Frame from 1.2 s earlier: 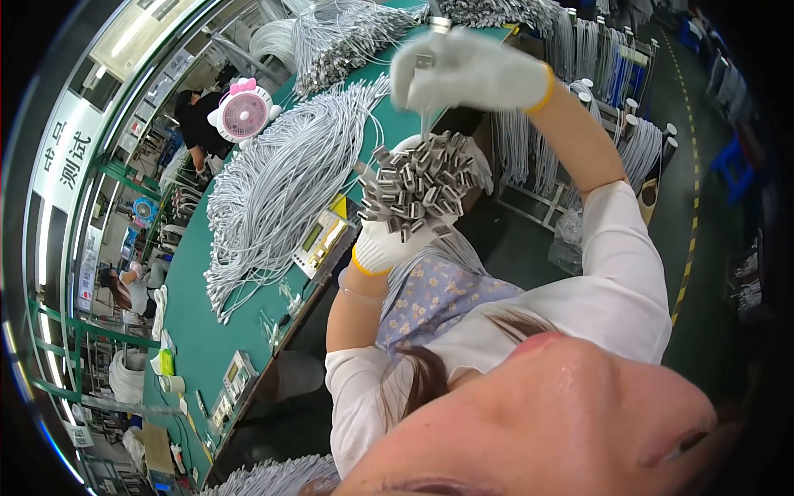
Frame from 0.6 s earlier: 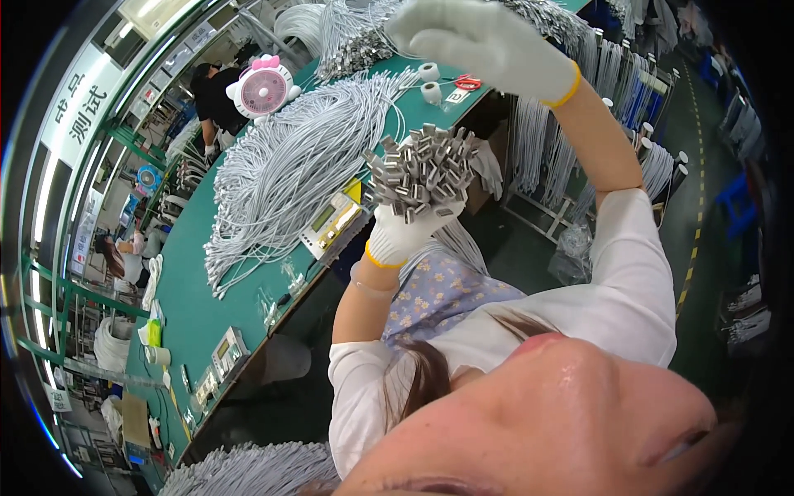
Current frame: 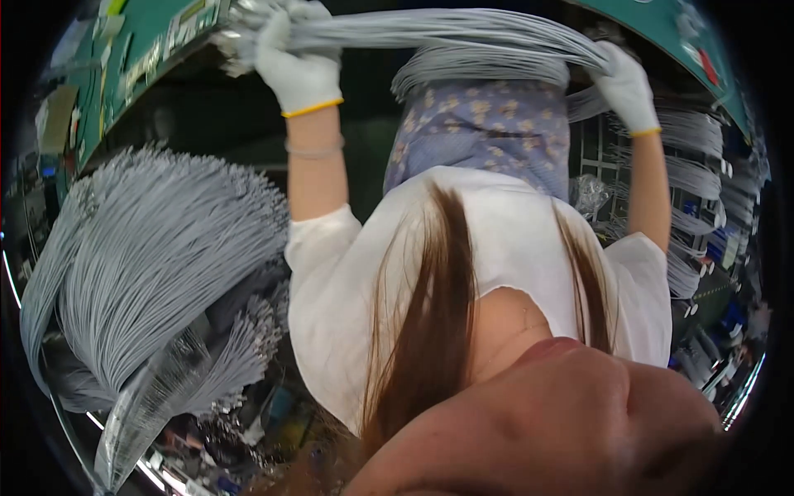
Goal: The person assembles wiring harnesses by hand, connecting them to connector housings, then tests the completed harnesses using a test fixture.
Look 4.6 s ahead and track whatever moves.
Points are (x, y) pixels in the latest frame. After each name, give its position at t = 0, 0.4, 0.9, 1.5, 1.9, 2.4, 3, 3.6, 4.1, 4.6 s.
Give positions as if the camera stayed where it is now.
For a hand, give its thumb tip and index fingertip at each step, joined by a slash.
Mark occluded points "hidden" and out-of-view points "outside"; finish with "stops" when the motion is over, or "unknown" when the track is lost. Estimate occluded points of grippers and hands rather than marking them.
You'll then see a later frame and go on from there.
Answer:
bundle of grey cables with metal connectors: (447, 30) (451, 80) (456, 75) (397, 95) (500, 65) (508, 63) (523, 55) (498, 64) (490, 87) (488, 75)
small roll of clear wrapping film: (675, 22) (675, 22) (675, 22) hidden hidden hidden (518, 91) (467, 108) (457, 54) (443, 34)
left hand: (269, 20)/(274, 10) (383, 100)/(388, 97) (303, 71)/(319, 55) (257, 87)/(266, 55) (415, 73)/(399, 45) (486, 81)/(496, 35) (526, 94)/(522, 64) (471, 80)/(477, 32) (479, 68)/(447, 42) (471, 59)/(448, 42)
right hand: (585, 63)/(583, 48) (495, 55)/(488, 23) (367, 115)/(358, 70) (299, 111)/(276, 48) (487, 74)/(482, 53) (688, 32)/(688, 27) (514, 107)/(505, 91) (465, 84)/(456, 94) (469, 88)/(464, 75) (474, 106)/(466, 85)

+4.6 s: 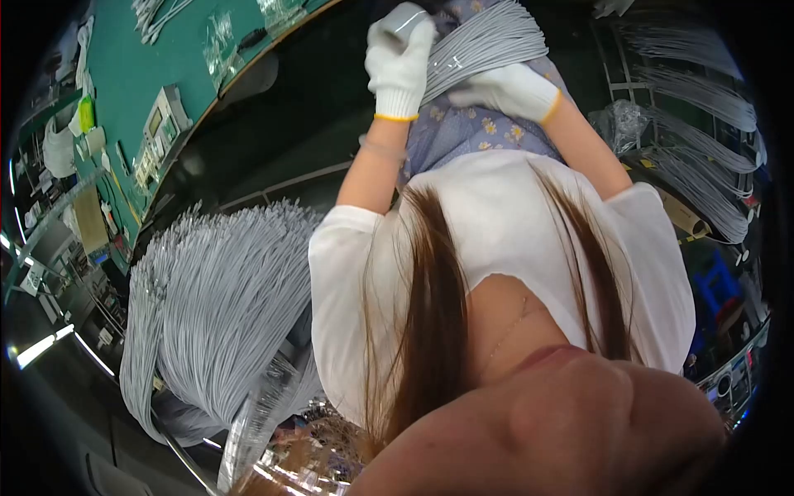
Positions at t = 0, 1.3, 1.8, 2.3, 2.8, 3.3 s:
bundle of grey cables with metal connectors: (469, 52) (456, 55) (491, 47) (474, 37) outside (120, 217)
small roll of clear wrapping film: (403, 22) hidden (490, 83) (613, 48) hidden hidden
left hand: (445, 39)/(414, 24) (435, 83)/(413, 31) (491, 71)/(462, 34) (439, 68)/(430, 31) unknown
right hand: (466, 89)/(451, 67) (438, 85)/(431, 72) (489, 64)/(458, 83) unknown

